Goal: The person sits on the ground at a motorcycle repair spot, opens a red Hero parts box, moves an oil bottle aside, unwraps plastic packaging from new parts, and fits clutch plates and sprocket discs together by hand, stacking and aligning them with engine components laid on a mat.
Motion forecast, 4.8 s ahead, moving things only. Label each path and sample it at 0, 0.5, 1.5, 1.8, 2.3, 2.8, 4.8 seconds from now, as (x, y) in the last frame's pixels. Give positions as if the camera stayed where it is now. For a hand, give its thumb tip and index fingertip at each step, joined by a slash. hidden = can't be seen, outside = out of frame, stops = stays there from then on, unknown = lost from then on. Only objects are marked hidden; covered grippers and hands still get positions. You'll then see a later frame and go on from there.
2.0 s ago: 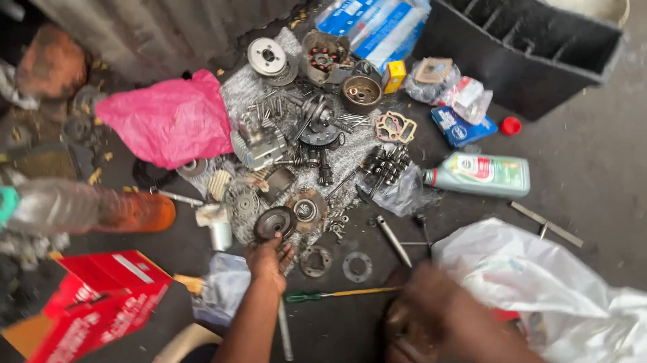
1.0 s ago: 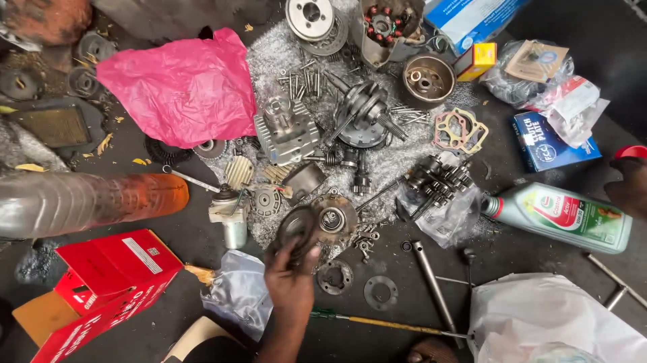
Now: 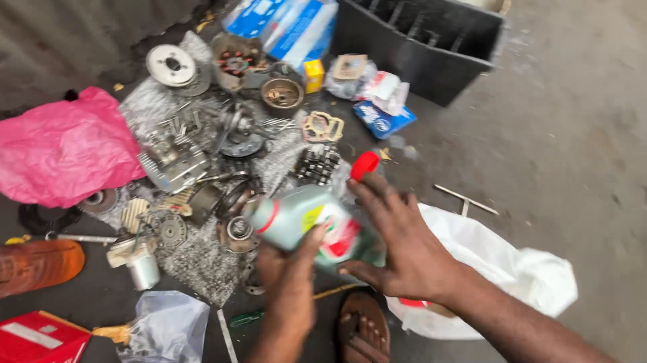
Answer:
grey-green oil bottle: (318, 228) (313, 331) (277, 358) (276, 362) (269, 347) (265, 335) (84, 336)
red bottle cap: (365, 165) (373, 315) (346, 335) (342, 341) (338, 324) (346, 293) outside
left hand: (328, 239)/(311, 212) (346, 352)/(322, 300) outside/(304, 319) outside/(300, 318) outside/(293, 311) outside/(282, 313) unknown
right hand: (351, 271)/(354, 185) (388, 303)/(376, 297) (355, 359)/(352, 329) outside/(332, 320) (353, 352)/(351, 327) (347, 310)/(340, 287) (296, 222)/(291, 206)

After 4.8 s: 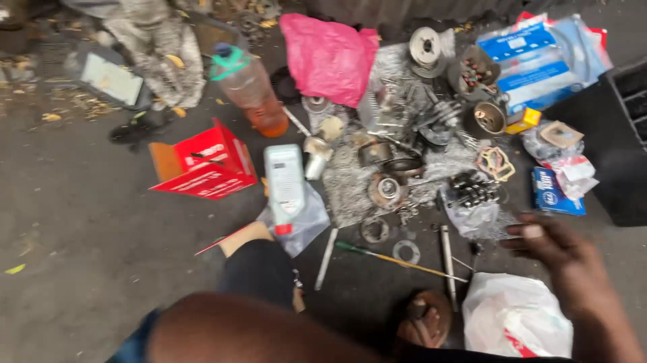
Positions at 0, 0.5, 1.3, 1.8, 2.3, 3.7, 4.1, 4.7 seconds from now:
silver four-hole clutch hub: (426, 45) (426, 45) (384, 154) (358, 194) (327, 241) (316, 283) (322, 288) (376, 234)
silver clutch pressure plate: hidden hidden (410, 46) (419, 54) (416, 45) (344, 206) stops
blue clutch plate box: (557, 192) (557, 192) (557, 192) (557, 192) (557, 192) (557, 192) (543, 203) (534, 231)
right hand: (534, 232)/(522, 219) (409, 80)/(423, 65) (418, 49)/(412, 56) (413, 62)/(423, 64) (433, 56)/(431, 47) (424, 225)/(428, 210) (535, 216)/(584, 206) (534, 255)/(576, 229)

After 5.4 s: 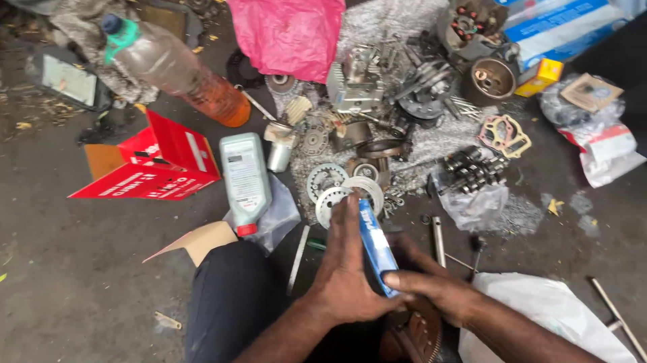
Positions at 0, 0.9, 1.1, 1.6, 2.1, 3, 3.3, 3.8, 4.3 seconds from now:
blue clutch plate box: (377, 247) (226, 310) (231, 317) (297, 294) (308, 306) (284, 287) (238, 276) (289, 302) (351, 308)
long green-handled screwdriver: (317, 244) (317, 244) (336, 240) (320, 231) (340, 244) (319, 242) (383, 247) (380, 252) (378, 258)
left hand: (411, 298)/(346, 201) (282, 338)/(240, 279) (291, 346)/(246, 273) (340, 340)/(310, 254) (342, 345)/(324, 263) (327, 334)/(312, 255) (293, 307)/(270, 241) (361, 340)/(299, 259) outside/(344, 290)
right hand: (398, 275)/(400, 241) (414, 270)/(415, 257) (438, 253)/(442, 244) (358, 255)/(359, 239) (359, 270)/(360, 257) (358, 285)/(361, 272) (407, 284)/(406, 274) (394, 270)/(374, 249) (379, 264)/(366, 270)

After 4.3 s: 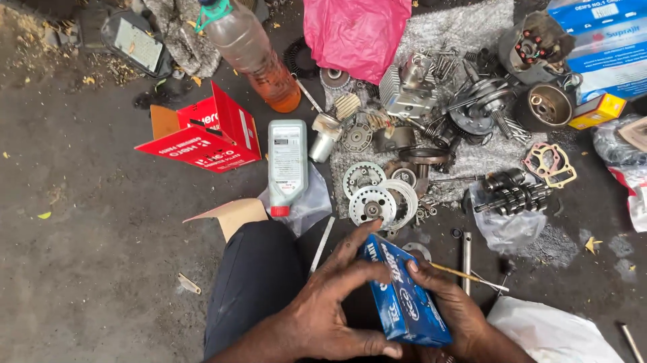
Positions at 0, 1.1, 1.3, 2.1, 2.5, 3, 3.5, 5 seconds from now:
blue clutch plate box: (404, 291) (409, 272) (398, 273) outside (562, 244) stops
long green-handled screwdriver: (450, 271) (450, 271) (450, 271) (450, 271) (450, 271) (450, 271) (450, 271) (367, 208)
clear plastic parts packet: hidden hidden hidden (391, 259) (424, 269) (377, 273) (330, 250) (341, 266)
left hand: (389, 356)/(388, 277) (374, 291)/(383, 254) (368, 298)/(378, 269) (380, 263)/(378, 230) (412, 257)/(404, 223) (348, 224)/(349, 231) (309, 224)/(321, 227) (341, 236)/(343, 231)
right hand: (414, 262)/(396, 266) (446, 266)/(467, 234) (431, 271)/(450, 236) outside (439, 269)/(431, 254) (400, 288)/(397, 278) (472, 276)/(467, 255) (365, 240)/(365, 240)

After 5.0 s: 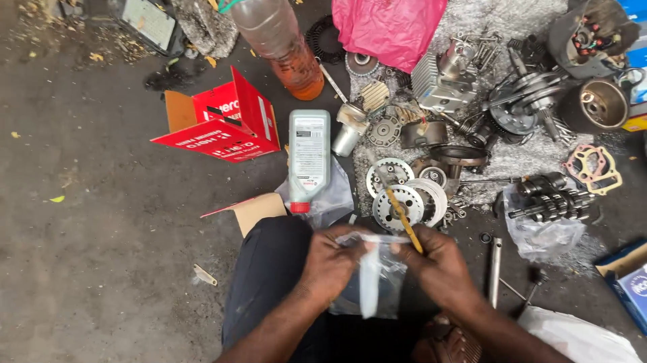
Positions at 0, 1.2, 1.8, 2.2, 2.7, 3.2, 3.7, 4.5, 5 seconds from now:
long green-handled screwdriver: (402, 217) (456, 285) (473, 268) (460, 252) stops
clear plastic parts packet: (370, 276) (383, 283) (372, 295) (395, 252) (405, 244) (401, 304) (383, 269) (416, 300) (368, 263)
left hand: (373, 246)/(375, 239) (367, 306)/(388, 274) (398, 267)/(389, 260) (428, 312)/(415, 259) (419, 281)/(406, 270) (352, 330)/(329, 321) (368, 286)/(366, 270) (427, 312)/(405, 292) (369, 286)/(349, 281)
right hand: (398, 250)/(396, 248) (451, 287)/(453, 277) (408, 285)/(402, 276) (422, 268)/(419, 272) (430, 269)/(426, 282) (468, 316)/(469, 317) (427, 293)/(434, 259) (443, 271)/(435, 258) (462, 289)/(454, 258)

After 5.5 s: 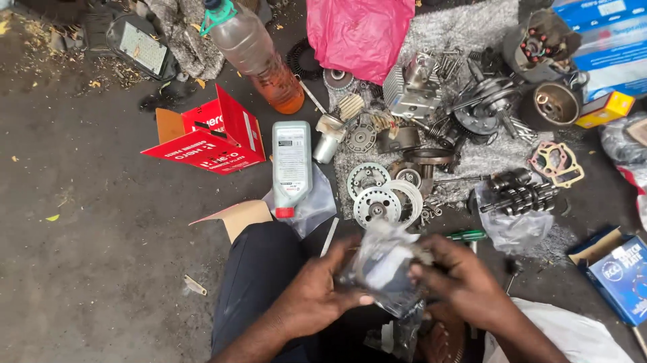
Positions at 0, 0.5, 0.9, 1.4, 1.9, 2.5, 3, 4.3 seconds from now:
silver four-hole clutch hub: (377, 209) (377, 209) (382, 204) (380, 217) (446, 248) (459, 165) (429, 145) (232, 176)
clear plastic parts packet: (387, 267) (408, 289) (427, 273) stops
stack of dark friction plates: hidden (484, 246) (425, 268) stops
single dark friction plate: hidden hidden hidden (433, 257) (429, 247) (435, 175) (417, 165) (404, 200)
left hand: (371, 292)/(367, 263) (372, 266)/(367, 247) (378, 207)/(355, 186) (382, 221)/(374, 207) (416, 210)/(436, 215) (413, 154)/(427, 154) (385, 155)/(413, 141) (227, 150)/(258, 114)
right hand: (414, 273)/(408, 262) (526, 249)/(509, 238) (443, 264)/(439, 255) (457, 254)/(454, 244) (453, 233)/(443, 225) (464, 160)/(449, 155) (437, 167)/(424, 144) (417, 192)/(420, 181)

